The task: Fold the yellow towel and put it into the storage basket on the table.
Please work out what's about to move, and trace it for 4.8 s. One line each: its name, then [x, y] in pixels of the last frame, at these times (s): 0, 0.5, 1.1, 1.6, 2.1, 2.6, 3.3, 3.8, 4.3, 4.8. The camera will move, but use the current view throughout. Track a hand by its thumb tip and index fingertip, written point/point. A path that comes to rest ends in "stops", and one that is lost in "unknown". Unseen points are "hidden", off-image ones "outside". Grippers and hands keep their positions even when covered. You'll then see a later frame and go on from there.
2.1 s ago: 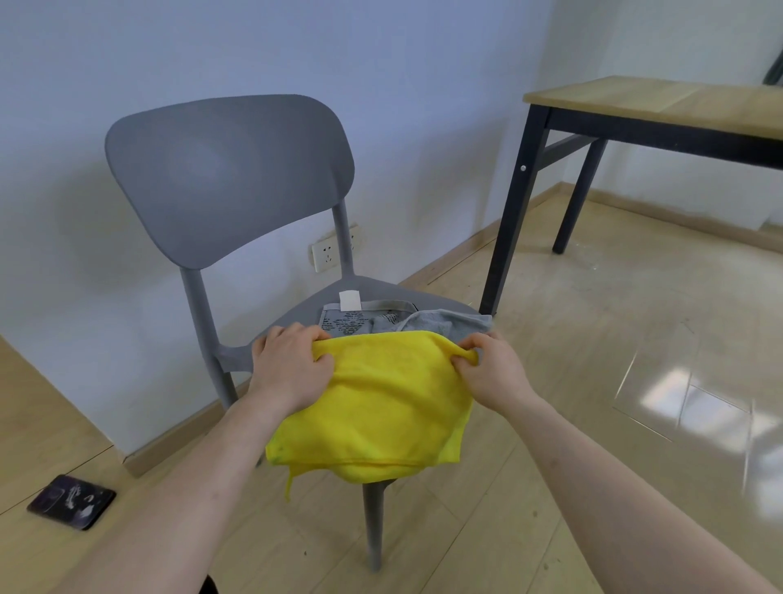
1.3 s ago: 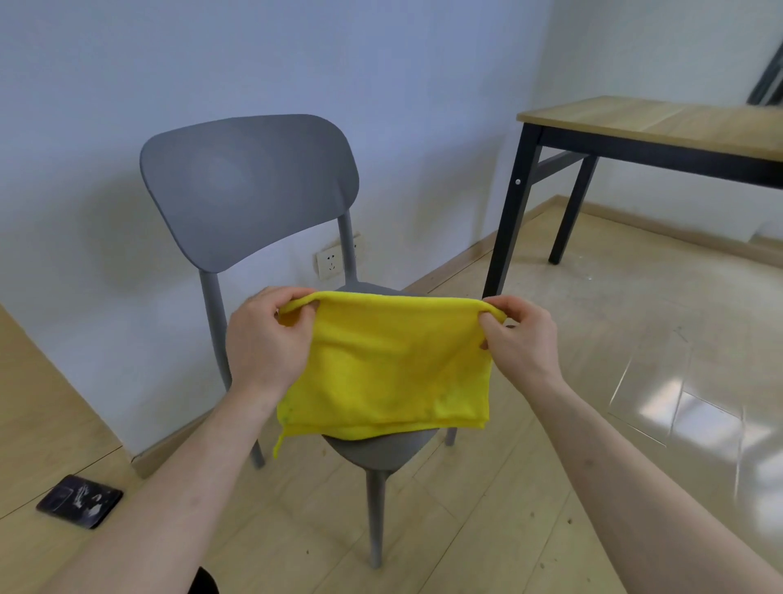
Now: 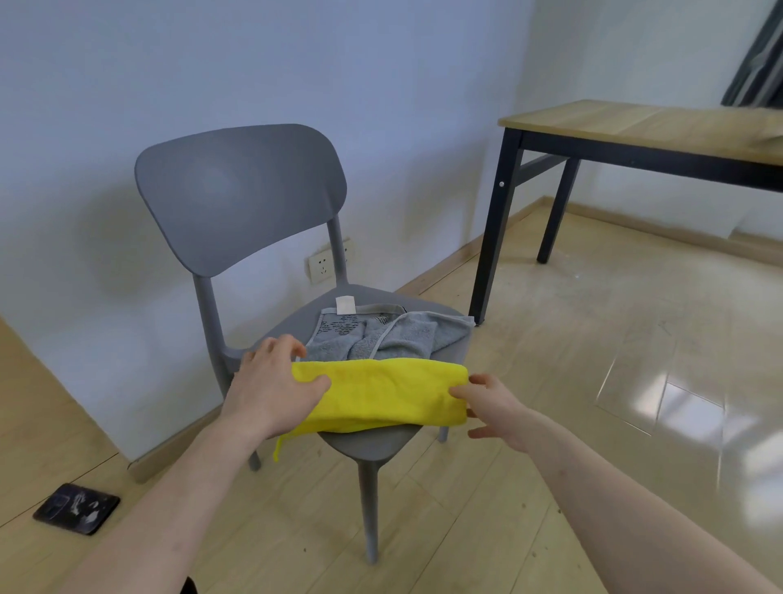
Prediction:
yellow towel: [379, 394] [380, 376] [373, 385] [351, 386] [365, 343] [371, 344] outside outside outside outside
left hand: [324, 377]/[307, 359] [318, 361]/[302, 371] [347, 368]/[348, 363] [357, 359]/[353, 369] [345, 344]/[353, 333] [358, 364]/[356, 361] [523, 105]/[515, 118] outside outside outside
right hand: [449, 391]/[465, 382] [464, 353]/[471, 356] [403, 340]/[408, 331] [371, 397]/[351, 378] [412, 340]/[405, 351] [401, 361]/[402, 369] [598, 102]/[590, 119] outside outside outside

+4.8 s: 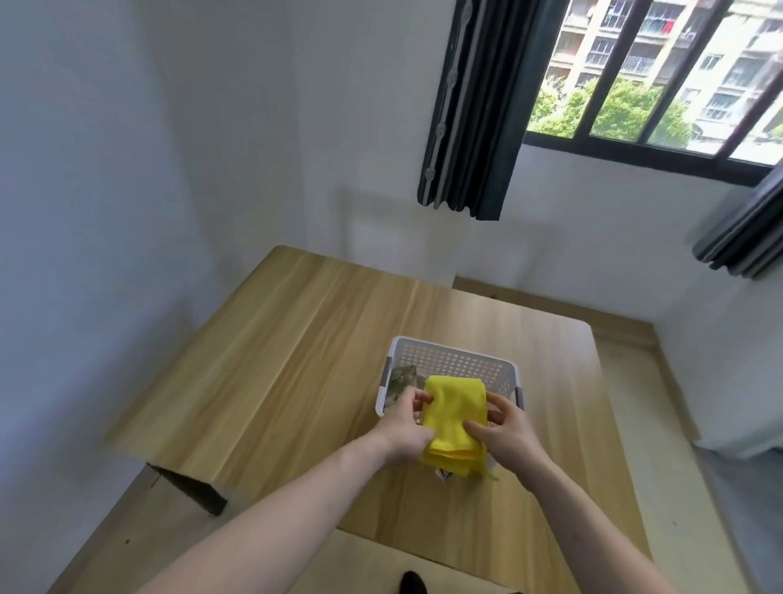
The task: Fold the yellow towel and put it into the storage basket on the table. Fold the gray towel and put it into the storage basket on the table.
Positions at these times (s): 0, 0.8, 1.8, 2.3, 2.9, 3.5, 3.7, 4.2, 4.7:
yellow towel: [454, 423] [476, 391] [460, 480] hidden hidden hidden hidden hidden hidden
left hand: [433, 434]/[430, 401] [453, 423]/[457, 404] outside outside outside outside outside outside outside
right hand: [460, 421]/[477, 391] [469, 413]/[481, 384] outside outside outside outside outside outside outside

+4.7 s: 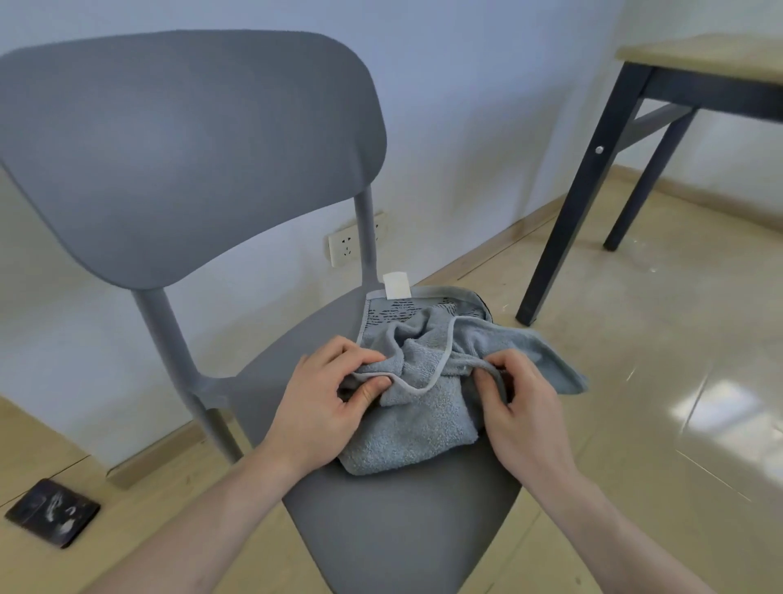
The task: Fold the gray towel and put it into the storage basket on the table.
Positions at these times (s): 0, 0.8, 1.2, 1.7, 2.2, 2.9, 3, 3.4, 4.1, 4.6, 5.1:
gray towel: [431, 380] [452, 544] outside outside hidden hidden outside outside outside hidden outside
left hand: [385, 376]/[384, 364] [498, 237]/[353, 352] unknown
right hand: [480, 372]/[482, 380] [721, 422]/[697, 440] unknown

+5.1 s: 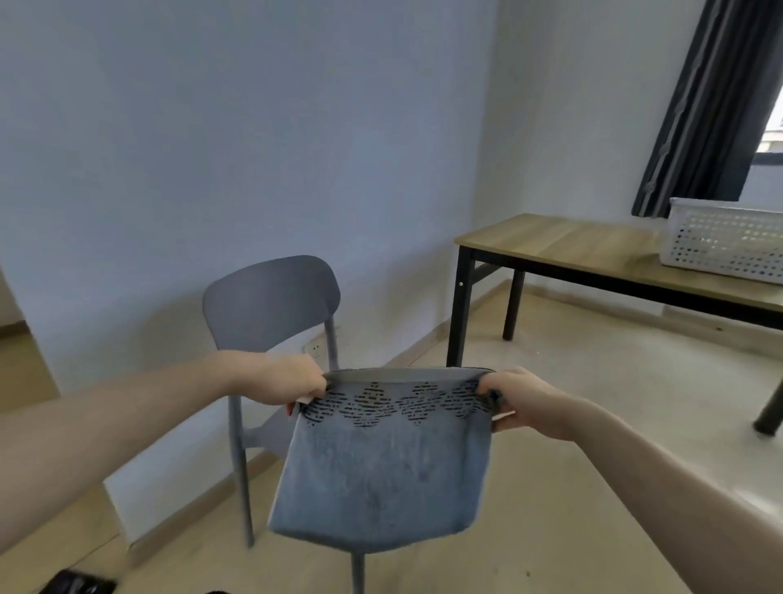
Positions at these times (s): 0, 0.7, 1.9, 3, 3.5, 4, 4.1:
gray towel: [389, 459] [388, 471] [360, 250] [359, 468] [352, 452] stops
left hand: [310, 390]/[307, 405] [322, 399]/[317, 417] [279, 80]/[246, 132] [290, 399]/[291, 417] [281, 380]/[284, 390] [290, 395]/[287, 402] [290, 397]/[287, 404]
right hand: [481, 393]/[471, 397] [463, 404]/[458, 409] [496, 144]/[483, 150] [425, 397]/[421, 407] [394, 368]/[397, 379] [400, 379]/[403, 387] [399, 379]/[406, 383]

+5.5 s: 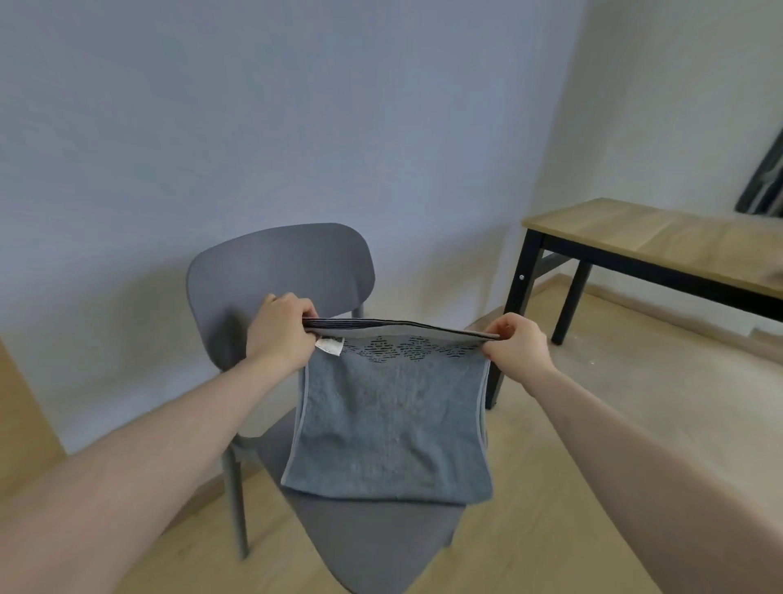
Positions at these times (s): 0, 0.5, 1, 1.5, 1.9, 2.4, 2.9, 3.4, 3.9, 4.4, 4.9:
gray towel: [391, 419] [400, 447] [395, 450] [402, 458] [417, 471] [395, 474] [399, 459] [405, 476] [414, 479] [382, 473] [369, 471]
left hand: [302, 330]/[315, 328] [305, 438]/[322, 437] [303, 455]/[323, 445] [401, 529]/[397, 466] [446, 574]/[446, 499] [342, 470]/[352, 453] [318, 470]/[340, 470] [375, 487]/[363, 457] [392, 499]/[410, 472] [354, 476]/[373, 460] [361, 465]/[350, 467]
right hand: [490, 346]/[488, 336] [502, 466]/[494, 462] [477, 468]/[481, 478] [484, 475]/[493, 477] [501, 460]/[496, 454] [418, 437]/[431, 403] [352, 470]/[360, 445] [426, 468]/[451, 458] [422, 467]/[443, 440] [394, 469]/[398, 426] [362, 480]/[378, 435]

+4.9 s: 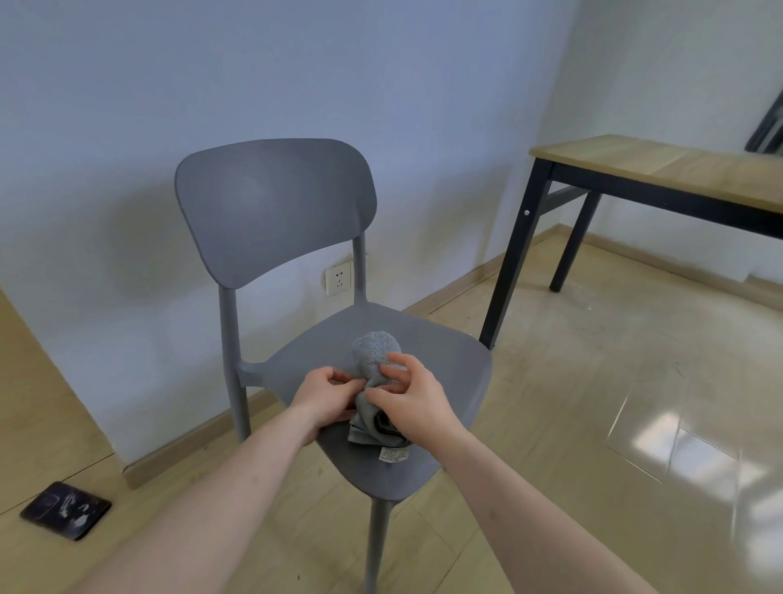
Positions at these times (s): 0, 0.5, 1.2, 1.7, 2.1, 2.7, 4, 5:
gray towel: [377, 387] [385, 389] [399, 364] outside outside outside outside outside
left hand: [368, 383]/[356, 386] [372, 357]/[351, 346] [382, 361]/[375, 356] outside outside outside outside outside
right hand: [372, 391]/[385, 352] [400, 412]/[393, 370] [419, 405]/[415, 387] outside outside outside outside outside

